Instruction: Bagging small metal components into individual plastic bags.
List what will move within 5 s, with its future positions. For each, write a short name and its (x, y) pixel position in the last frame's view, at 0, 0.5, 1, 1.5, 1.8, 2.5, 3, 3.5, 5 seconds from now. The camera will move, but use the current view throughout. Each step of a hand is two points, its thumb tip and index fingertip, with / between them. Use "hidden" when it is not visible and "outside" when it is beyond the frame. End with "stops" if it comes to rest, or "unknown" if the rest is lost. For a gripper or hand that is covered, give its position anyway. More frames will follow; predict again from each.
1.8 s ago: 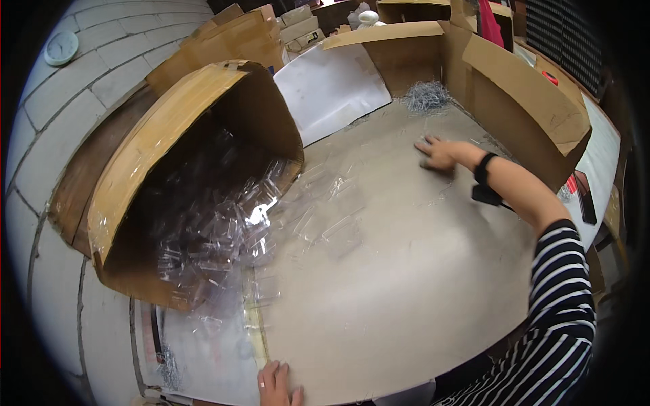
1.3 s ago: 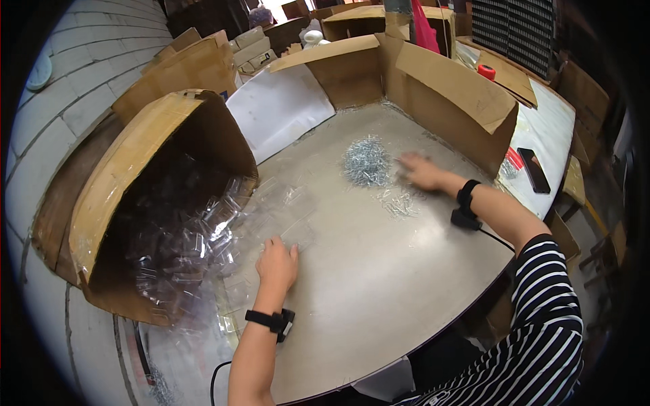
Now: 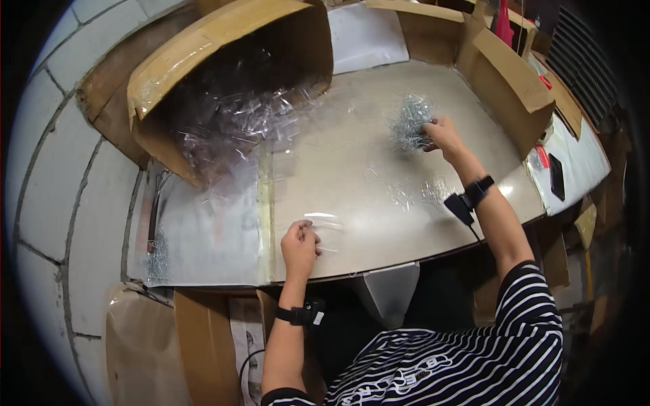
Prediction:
tangled clump of metal pins: (411, 124) (415, 121) (422, 114) stops
clear plastic blister tray: (322, 232) (324, 238) (327, 239) (333, 237) (335, 235) (340, 232) (321, 232) (351, 307) (390, 329)
small batch of loose metal pins: (419, 194) (419, 194) (419, 194) (419, 194) (419, 194) (416, 194) (414, 194) (393, 228) (389, 327)
left hand: (311, 233)/(313, 228) (309, 233)/(310, 226) (311, 234)/(312, 226) (315, 231)/(314, 224) (313, 231)/(312, 224) (315, 231)/(315, 224) (308, 232)/(306, 226) (342, 305)/(345, 293) (378, 312)/(387, 313)
right hand: (423, 127)/(418, 130) (435, 126)/(436, 123) (441, 145)/(431, 135) (422, 171)/(417, 171) (377, 184)/(375, 184) (349, 177)/(338, 158) (420, 183)/(424, 166) (392, 292)/(389, 279) (324, 152)/(329, 133)

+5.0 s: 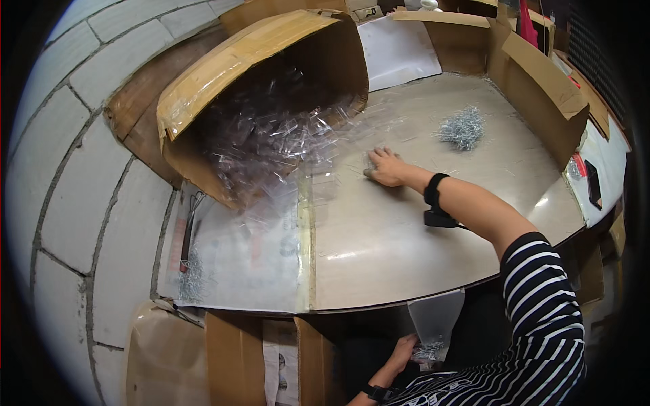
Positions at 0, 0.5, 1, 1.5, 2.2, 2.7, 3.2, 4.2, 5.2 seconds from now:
clear plastic blister tray: (428, 352) (431, 349) (430, 350) (434, 343) (424, 360) (414, 356) (388, 359) (411, 351) (431, 343)
small batch of loose metal pins: (428, 352) (430, 349) (430, 351) (434, 345) (426, 363) (417, 361) (398, 360) (413, 353) (432, 345)
left hand: (417, 336)/(426, 337) (420, 330)/(429, 332) (418, 337)/(426, 337) (420, 330)/(432, 330) (414, 341)/(429, 345) (406, 331)/(419, 332) (380, 353)/(385, 349) (399, 334)/(409, 335) (416, 326)/(429, 327)
right hand: (366, 172)/(370, 152) (410, 242)/(398, 218) (415, 224)/(405, 201) (422, 283)/(414, 260) (446, 350)/(441, 337) (430, 358)/(424, 347) (532, 161)/(535, 149) (483, 215)/(489, 194) (464, 329)/(457, 321)

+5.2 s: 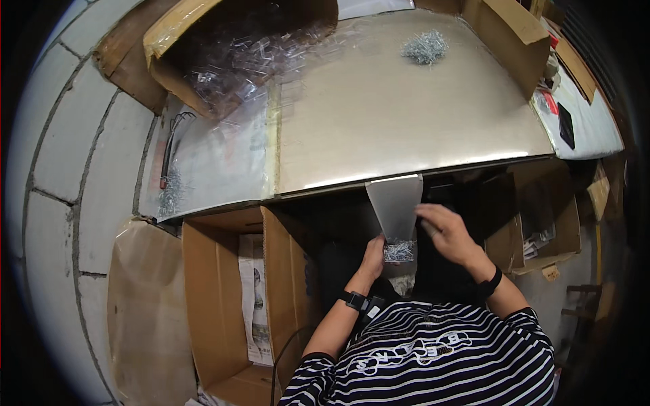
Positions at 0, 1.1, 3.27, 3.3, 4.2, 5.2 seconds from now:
clear plastic blister tray: (399, 252) (373, 244) (242, 262) (247, 260) hidden hidden
small batch of loose metal pins: (399, 252) (373, 242) (242, 263) (247, 261) hidden hidden
left hand: (383, 231)/(396, 235) (356, 242)/(364, 224) (225, 264)/(230, 260) (231, 263)/(236, 260) (232, 248)/(229, 243) (482, 261)/(477, 252)
right hand: (427, 225)/(419, 213) (414, 240)/(409, 217) (454, 149)/(456, 134) (457, 147)/(460, 133) (440, 142)/(436, 133) (463, 133)/(452, 129)

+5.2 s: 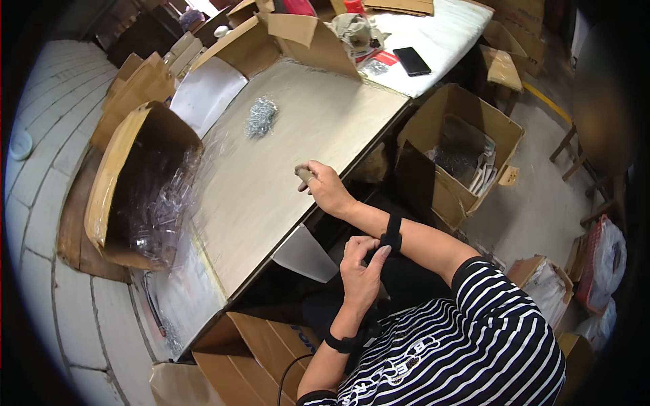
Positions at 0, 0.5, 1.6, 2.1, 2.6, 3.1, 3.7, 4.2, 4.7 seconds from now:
left hand: (387, 248)/(378, 245) (394, 263)/(390, 260) (393, 270)/(392, 269) (360, 249)/(372, 244) (424, 264)/(430, 247) (426, 279)/(425, 273) (427, 292)/(426, 287) (427, 298)/(427, 292) (433, 282)/(435, 275)
right hand: (300, 172)/(296, 174) (320, 165)/(310, 170) (320, 145)/(317, 136) (437, 89)/(401, 57) (547, 94)/(553, 79) (599, 150)/(600, 178) unknown

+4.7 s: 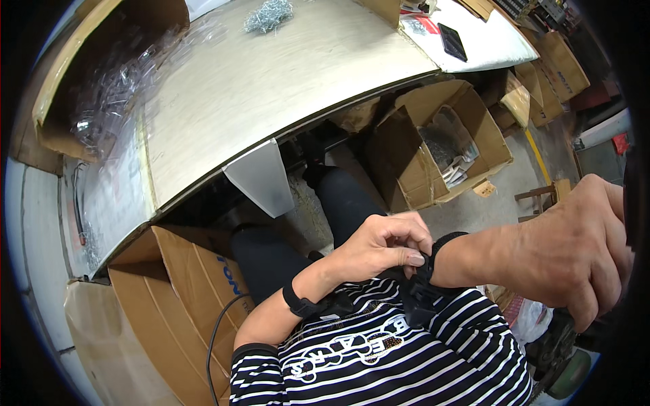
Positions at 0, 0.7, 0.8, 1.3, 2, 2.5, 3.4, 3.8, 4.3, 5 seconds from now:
tangled clump of metal pins: (268, 15) (268, 15) (268, 15) (268, 15) (268, 15) (268, 15) (268, 15) (268, 15) (266, 20) (289, 61)
left hand: (421, 261)/(425, 254) (411, 248)/(411, 243) (413, 243)/(414, 236) (423, 250)/(424, 245) (373, 195)/(397, 207) (355, 197)/(399, 210) (304, 225)/(328, 223) (186, 203)/(196, 194) (186, 176)/(190, 176) (221, 48)/(216, 41)

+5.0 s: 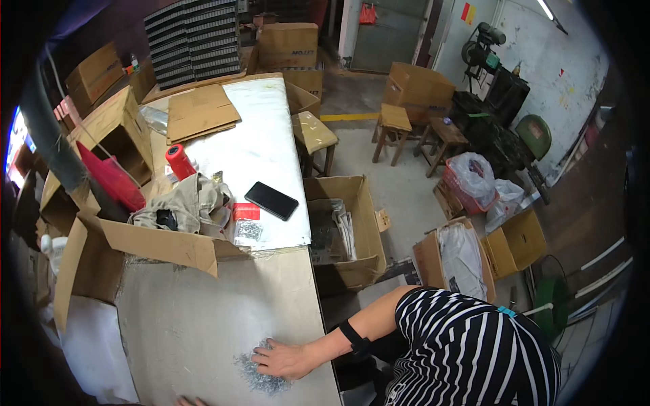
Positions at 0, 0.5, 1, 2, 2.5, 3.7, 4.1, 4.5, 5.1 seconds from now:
tangled clump of metal pins: (264, 369) (269, 384) (256, 387) (230, 385) (243, 383) (213, 374) (223, 393) (241, 396) (234, 388)
left hand: (198, 402)/(182, 400) outside outside (319, 379)/(318, 364) (271, 404)/(270, 400) outside outside stops
right hand: (283, 372)/(266, 369) (271, 376)/(274, 375) (261, 379)/(258, 384) (243, 372)/(232, 369) (261, 371)/(257, 371) (229, 366)/(221, 367) (228, 376)/(222, 378) (239, 375)/(230, 367) (247, 374)/(240, 376)

